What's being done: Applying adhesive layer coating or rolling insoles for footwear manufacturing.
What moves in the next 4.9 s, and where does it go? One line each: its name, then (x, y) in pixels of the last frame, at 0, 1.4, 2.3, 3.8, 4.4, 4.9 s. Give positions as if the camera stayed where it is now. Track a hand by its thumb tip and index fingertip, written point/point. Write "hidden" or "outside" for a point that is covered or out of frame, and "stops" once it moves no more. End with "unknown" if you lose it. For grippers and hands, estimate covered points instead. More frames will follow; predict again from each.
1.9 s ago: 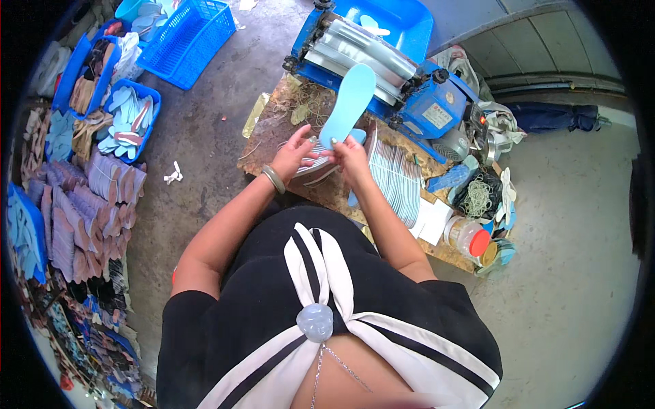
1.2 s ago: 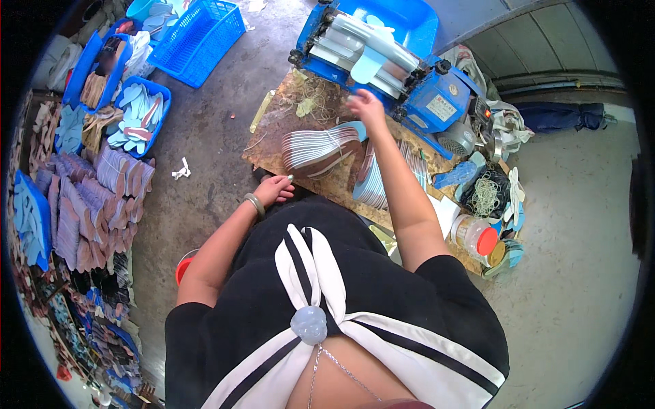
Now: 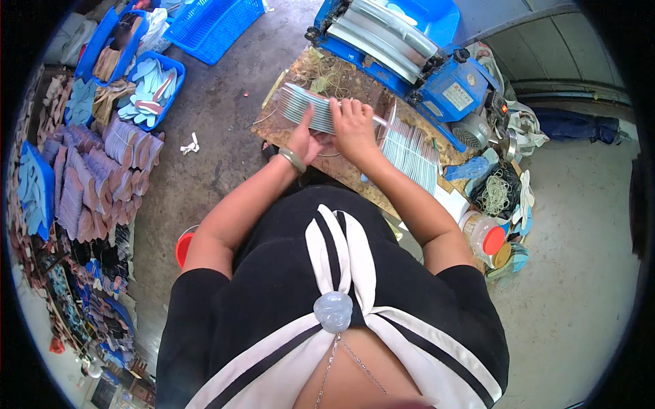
stack of light blue insoles: (319, 111) (316, 118) (244, 76) (237, 70) (292, 75) (323, 77)
light blue insole: hidden (416, 138) (335, 53) (258, 67) (373, 59) (387, 39)
rubber band: hidden (305, 145) (247, 93) (234, 97) (291, 97) (321, 94)
left hand: (315, 106)/(334, 113) (313, 109)/(314, 98) (233, 61)/(257, 66) (223, 53)/(257, 59) (281, 52)/(308, 61) (319, 60)/(333, 69)
right hand: (337, 129)/(334, 103) (458, 102)/(458, 85) (335, 77)/(337, 69) outside (373, 83)/(372, 79) (339, 103)/(341, 91)

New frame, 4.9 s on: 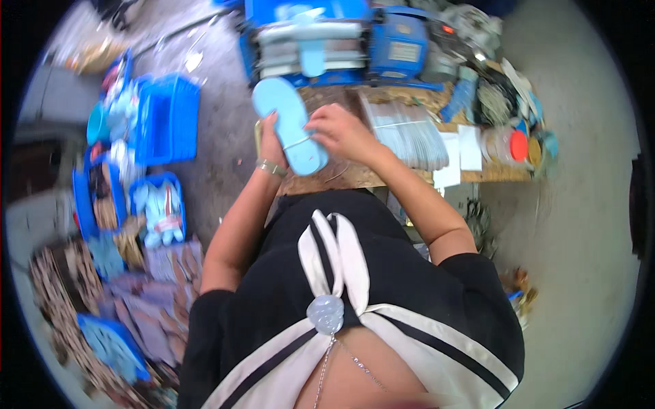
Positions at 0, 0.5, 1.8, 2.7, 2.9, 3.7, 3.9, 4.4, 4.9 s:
stack of light blue insoles: (290, 125) (341, 117) (296, 138) (276, 131) (280, 132) (265, 142) (265, 145) (270, 145) (271, 143)
light blue insole: hidden hidden (352, 109) (322, 32) (322, 32) hidden hidden hidden hidden
light blue insole: hidden hidden hidden (304, 110) (309, 115) (322, 84) (321, 79) (321, 57) (321, 57)
light blue insole: hidden hidden hidden hidden hidden hidden hidden (286, 130) (315, 92)
left hand: (276, 114)/(292, 110) (323, 103)/(335, 105) (270, 137)/(295, 126) (255, 126)/(279, 118) (255, 126)/(282, 117) (232, 145)/(257, 129) (233, 147)/(258, 130) (237, 146)/(263, 129) (244, 140)/(269, 128)
right hand: (318, 139)/(312, 128) (362, 153)/(363, 152) (335, 153)/(325, 148) (323, 121)/(312, 124) (324, 145)/(314, 136) (331, 107)/(324, 101) (329, 101)/(323, 95) (324, 99)/(317, 102) (329, 129)/(322, 124)

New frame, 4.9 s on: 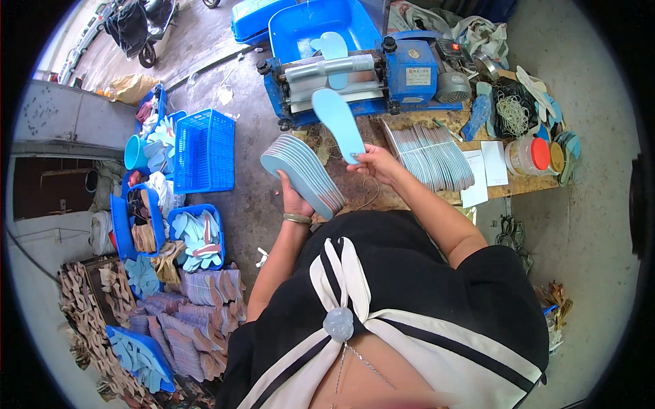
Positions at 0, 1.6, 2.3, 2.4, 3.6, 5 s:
light blue insole: (339, 124) (328, 45) (328, 45) (328, 45) hidden hidden
light blue insole: hidden (313, 157) (346, 118) (347, 117) (336, 72) hidden
light blue insole: hidden hidden hidden hidden (313, 159) (345, 99)
right hand: (355, 158)/(349, 154) (340, 175)/(330, 168) (362, 137)/(355, 131) (361, 136)/(355, 131) (342, 169)/(333, 162) (361, 115)/(354, 113)

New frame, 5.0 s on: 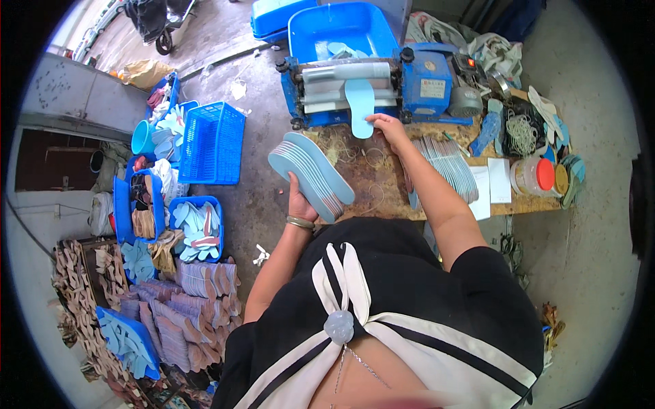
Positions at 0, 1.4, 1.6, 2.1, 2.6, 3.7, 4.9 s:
stack of light blue insoles: (311, 176) (338, 174) (321, 170) (297, 163) (311, 164) (319, 173) (323, 175)
light blue insole: hidden hidden hidden (369, 110) (362, 97) hidden hidden
light blue insole: hidden hidden hidden hidden (312, 162) (353, 132) (357, 73)
left hand: (290, 172)/(313, 165) (332, 168)/(347, 170) (314, 167)/(328, 163) (285, 176)/(314, 160) (306, 176)/(315, 163) (318, 178)/(328, 171) (332, 183)/(331, 171)
right hand: (374, 123)/(368, 121) (357, 166)/(358, 176) (362, 144)/(358, 150) (375, 139)/(376, 128) (361, 129)/(361, 112) (367, 165)/(363, 161) (354, 191)/(348, 189)

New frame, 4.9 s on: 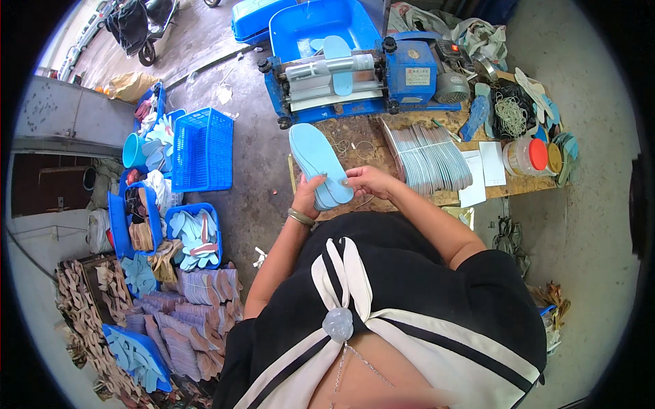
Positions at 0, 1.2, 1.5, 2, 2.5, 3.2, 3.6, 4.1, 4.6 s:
stack of light blue insoles: (313, 169) (319, 169) (322, 171) (323, 170) (327, 178) (329, 201) (324, 200) (314, 200) (330, 191)
light blue insole: (323, 163) (346, 114) (343, 98) (321, 62) (321, 62) hidden hidden hidden hidden
light blue insole: hidden hidden hidden (318, 171) (350, 142) (345, 120) (338, 65) stops
light blue insole: hidden hidden hidden hidden hidden hidden (330, 225) (356, 182) (369, 172)
left hand: (323, 176)/(321, 164) (322, 179)/(316, 166) (327, 181)/(320, 168) (331, 180)/(324, 168) (330, 180)/(331, 176) (340, 212)/(324, 202) (337, 210)/(323, 201) (334, 201)/(324, 198) (330, 193)/(334, 190)
right hand: (345, 182)/(339, 181) (357, 132)/(353, 127) (353, 113)/(349, 112) (352, 185)/(348, 189) (367, 165)/(361, 161) (356, 138)/(348, 130) (352, 133)/(347, 131) (364, 177)/(359, 172) (368, 162)/(360, 154)

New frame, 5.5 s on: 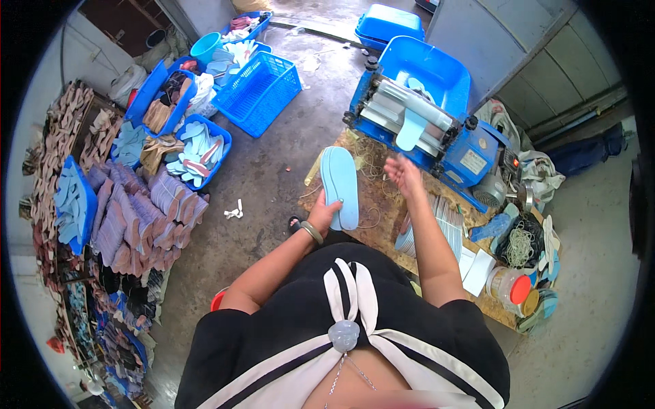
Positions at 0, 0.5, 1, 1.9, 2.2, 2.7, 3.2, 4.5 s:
stack of light blue insoles: (338, 187) (325, 183) (337, 184) (343, 187) (335, 185) (327, 180) (340, 184) (289, 165)
light blue insole: (345, 186) (371, 157) (375, 165) (407, 135) (412, 125) (412, 125) hidden hidden
light blue insole: hidden hidden hidden hidden (346, 184) (363, 164) (368, 163) (418, 103)
left hand: (341, 204)/(337, 187) (338, 198)/(327, 182) (347, 205)/(337, 180) (339, 199)/(339, 183) (341, 201)/(337, 182) (334, 195)/(325, 177) (342, 202)/(334, 182) (283, 181)/(285, 169)
right hand: (399, 159)/(393, 158) (373, 196)/(370, 189) (385, 202)/(384, 194) (403, 153)/(401, 152) (396, 158)/(393, 153) (366, 200)/(362, 198) (381, 199)/(379, 188) (290, 194)/(288, 193)

